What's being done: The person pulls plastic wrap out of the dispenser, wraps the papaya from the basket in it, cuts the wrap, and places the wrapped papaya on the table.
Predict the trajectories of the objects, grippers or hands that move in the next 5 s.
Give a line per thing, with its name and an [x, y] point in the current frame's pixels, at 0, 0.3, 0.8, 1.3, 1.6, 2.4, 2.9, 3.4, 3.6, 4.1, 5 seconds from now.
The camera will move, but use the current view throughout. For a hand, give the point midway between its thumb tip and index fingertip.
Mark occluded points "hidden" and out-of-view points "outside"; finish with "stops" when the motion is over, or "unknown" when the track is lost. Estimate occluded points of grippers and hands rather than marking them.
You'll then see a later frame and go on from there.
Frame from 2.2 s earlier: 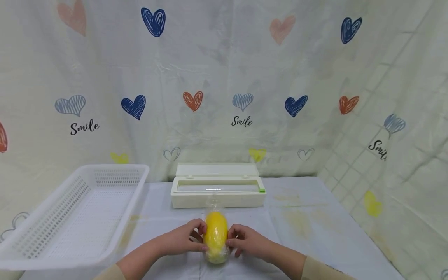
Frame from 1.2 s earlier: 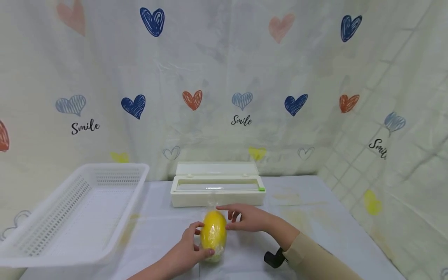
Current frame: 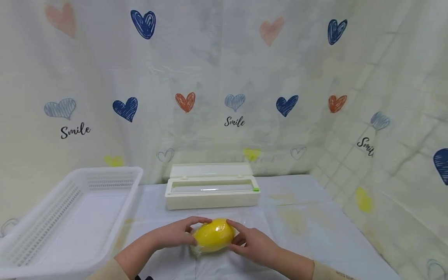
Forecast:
left hand: [210, 234] [208, 231] [207, 237] [207, 233] [208, 228] [214, 235] [218, 231] [213, 231] [213, 249] [216, 257] [221, 244]
right hand: [233, 236] [235, 239] [232, 230] [229, 228] [229, 231] [230, 230] [227, 229] [228, 228] [229, 229] [234, 250] [232, 242]

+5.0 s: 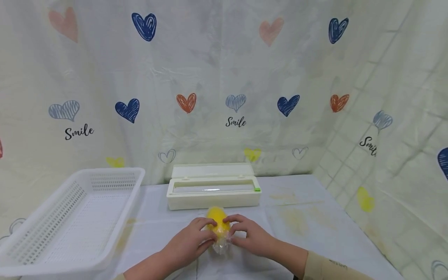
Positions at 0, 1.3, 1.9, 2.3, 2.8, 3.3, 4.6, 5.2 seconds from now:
left hand: [222, 245] [223, 235] [216, 229] [217, 220] [218, 220] [218, 219] [219, 226] [208, 224]
right hand: [233, 242] [226, 230] [223, 225] [222, 227] [222, 227] [221, 226] [228, 217] [235, 222]

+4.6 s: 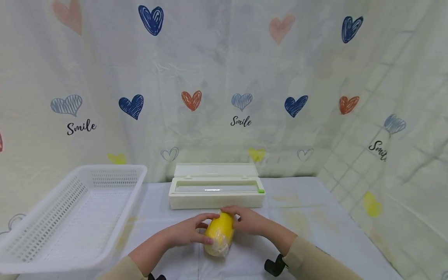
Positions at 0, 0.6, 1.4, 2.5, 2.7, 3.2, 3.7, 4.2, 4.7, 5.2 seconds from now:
plastic-wrapped yellow papaya: [219, 233] [219, 232] [221, 227] [223, 223] [223, 223] [222, 229] [222, 232] [223, 236] [226, 241] [223, 231]
left hand: [223, 228] [211, 225] [213, 220] [223, 217] [222, 216] [212, 224] [211, 228] [213, 230] [214, 233] [214, 223]
right hand: [231, 219] [238, 224] [240, 229] [237, 226] [238, 226] [241, 226] [240, 224] [242, 226] [243, 232] [240, 224]

